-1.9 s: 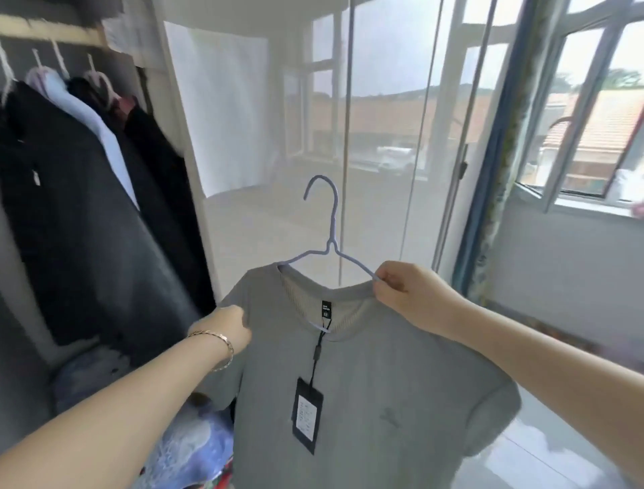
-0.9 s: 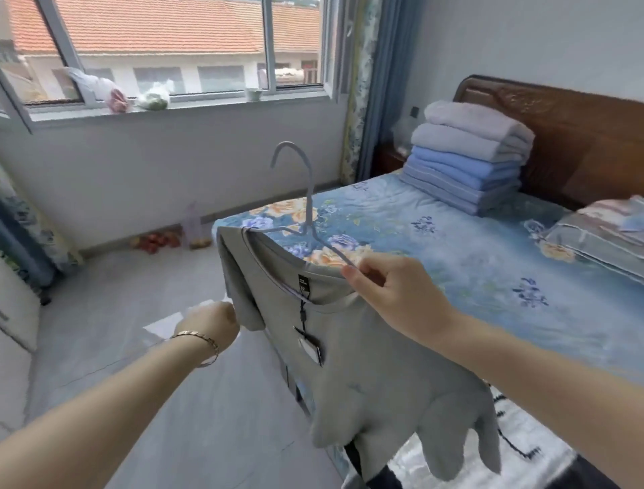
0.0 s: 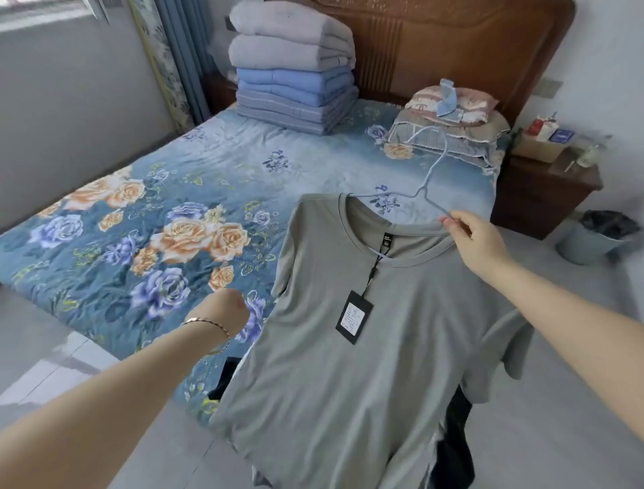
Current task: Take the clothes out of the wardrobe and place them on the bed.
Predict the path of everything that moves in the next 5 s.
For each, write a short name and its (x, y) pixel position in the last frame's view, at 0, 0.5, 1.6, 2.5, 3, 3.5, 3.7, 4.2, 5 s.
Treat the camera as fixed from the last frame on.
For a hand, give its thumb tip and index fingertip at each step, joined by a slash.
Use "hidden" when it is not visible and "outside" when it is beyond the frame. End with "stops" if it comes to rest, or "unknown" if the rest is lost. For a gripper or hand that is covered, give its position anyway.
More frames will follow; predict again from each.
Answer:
gray-green T-shirt on hanger: (367, 353) (366, 367) (256, 419) stops
left hand: (228, 305)/(231, 319) (313, 282)/(315, 288) (90, 355)/(97, 356) unknown
right hand: (441, 220)/(438, 230) (434, 261)/(434, 266) (187, 318)/(194, 323) unknown

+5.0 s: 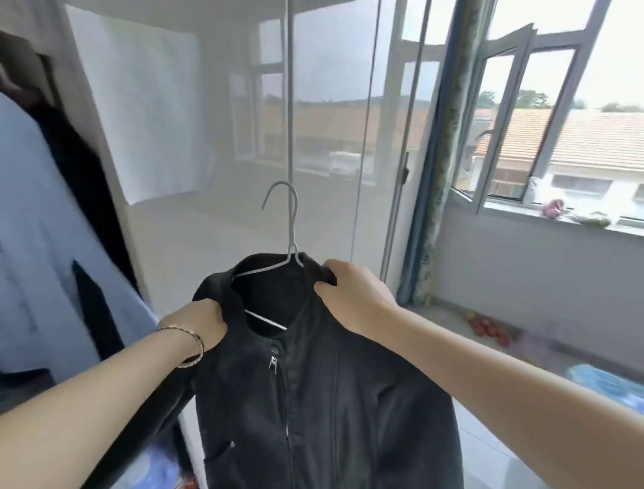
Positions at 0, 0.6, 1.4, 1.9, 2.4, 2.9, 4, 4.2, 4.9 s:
black leather jacket on hanger: (312, 403) outside hidden hidden hidden hidden hidden hidden hidden
light blue shirt on hanger: (45, 262) (45, 262) (45, 262) (45, 262) (45, 262) (45, 262) (45, 262) (45, 262) outside
left hand: (218, 316)/(220, 328) (494, 419)/(492, 426) outside unknown
right hand: (324, 281)/(327, 290) outside unknown

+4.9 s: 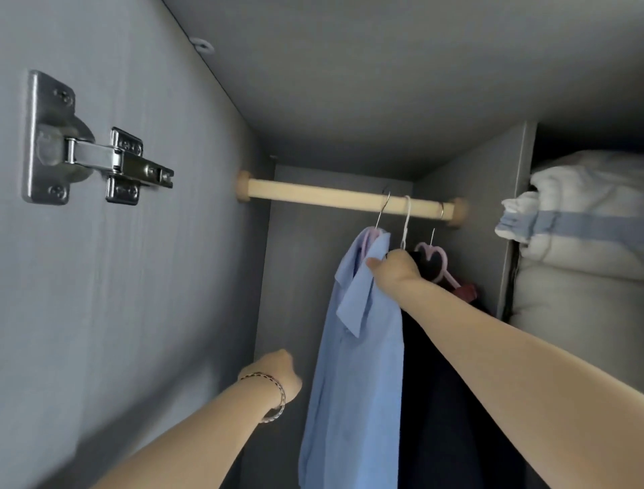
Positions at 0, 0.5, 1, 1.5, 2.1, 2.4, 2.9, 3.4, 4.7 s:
light blue shirt on hanger: (357, 373) outside hidden hidden hidden hidden hidden hidden hidden
left hand: (283, 378)/(286, 387) (272, 440)/(279, 464) outside unknown
right hand: (369, 256)/(376, 264) (395, 350)/(419, 379) unknown

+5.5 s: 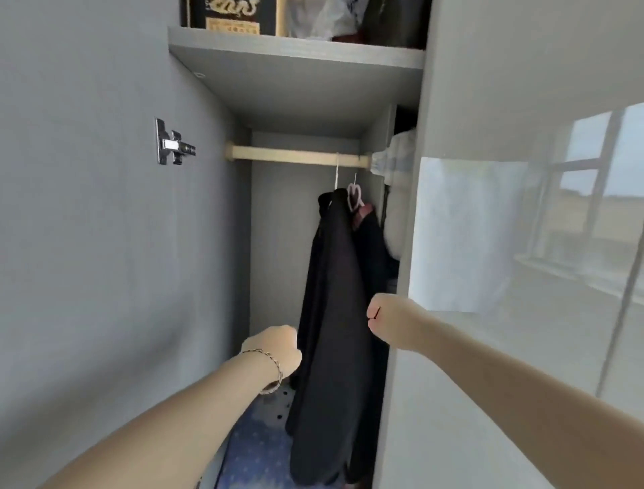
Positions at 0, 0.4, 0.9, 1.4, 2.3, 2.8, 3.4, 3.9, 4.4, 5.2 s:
black fabric zip jacket on hanger: (332, 338) (329, 284) (320, 258) (332, 318) hidden hidden hidden hidden hidden hidden
left hand: (287, 347)/(291, 353) (273, 276)/(275, 280) (276, 268)/(280, 270) (277, 289)/(279, 292) outside unknown
right hand: (373, 318)/(371, 317) (330, 212)/(340, 214) (327, 189)/(338, 186) (341, 245)/(343, 250) unknown

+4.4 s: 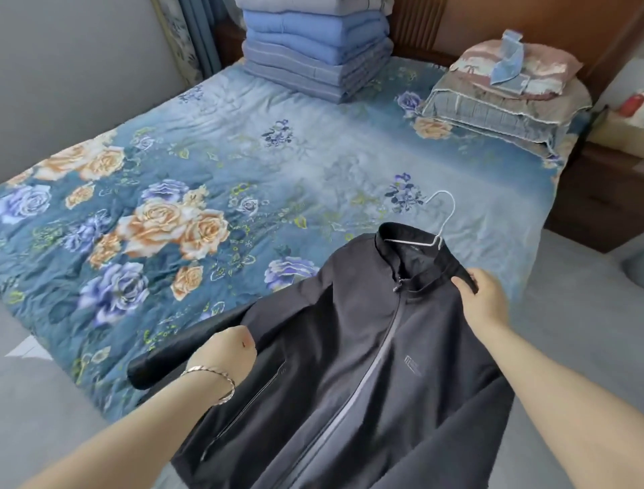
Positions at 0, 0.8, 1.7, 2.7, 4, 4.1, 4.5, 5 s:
black fabric zip jacket on hanger: (367, 383) (276, 323) stops
left hand: (239, 341)/(246, 348) (80, 401)/(92, 407) unknown
right hand: (456, 276)/(459, 280) (201, 367)/(202, 370) unknown

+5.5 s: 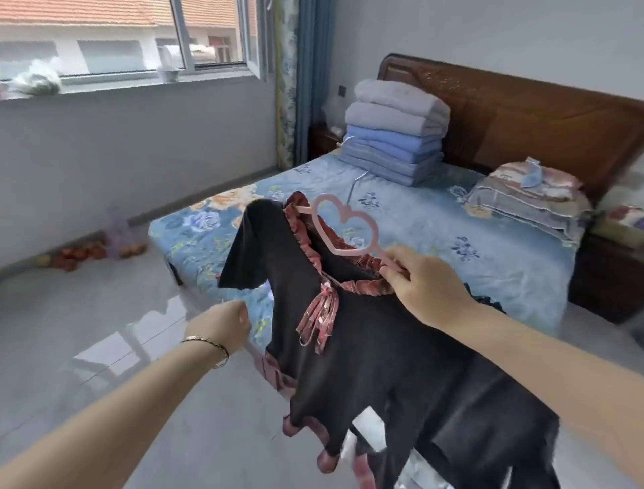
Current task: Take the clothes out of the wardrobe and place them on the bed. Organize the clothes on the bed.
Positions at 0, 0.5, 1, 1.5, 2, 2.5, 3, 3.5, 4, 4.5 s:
black fabric zip jacket on hanger: (498, 423) (498, 423) (498, 423) (498, 423) (498, 423) (456, 289) (490, 255) (412, 211) (247, 186) (245, 194)
black top with red ruffles on heart hanger: (352, 348) (468, 359) (461, 366) (469, 355) (471, 340) (471, 332) (467, 298) (338, 246) (150, 205) (182, 192)
left hand: (238, 311)/(244, 316) (367, 295)/(368, 302) (416, 289)/(420, 291) (468, 293)/(469, 287) (470, 291)/(464, 294) (459, 292)/(456, 292) (449, 251)/(443, 256) (291, 177)/(288, 187) (135, 138)/(129, 146) (158, 146)/(164, 145)
right hand: (383, 262)/(379, 253) (550, 266)/(545, 265) (517, 308)/(513, 307) (509, 330)/(511, 332) (507, 311)/(506, 312) (501, 299)/(504, 303) (496, 256)/(504, 260) (379, 171)/(388, 172) (259, 117)/(265, 119) (270, 161)/(272, 161)

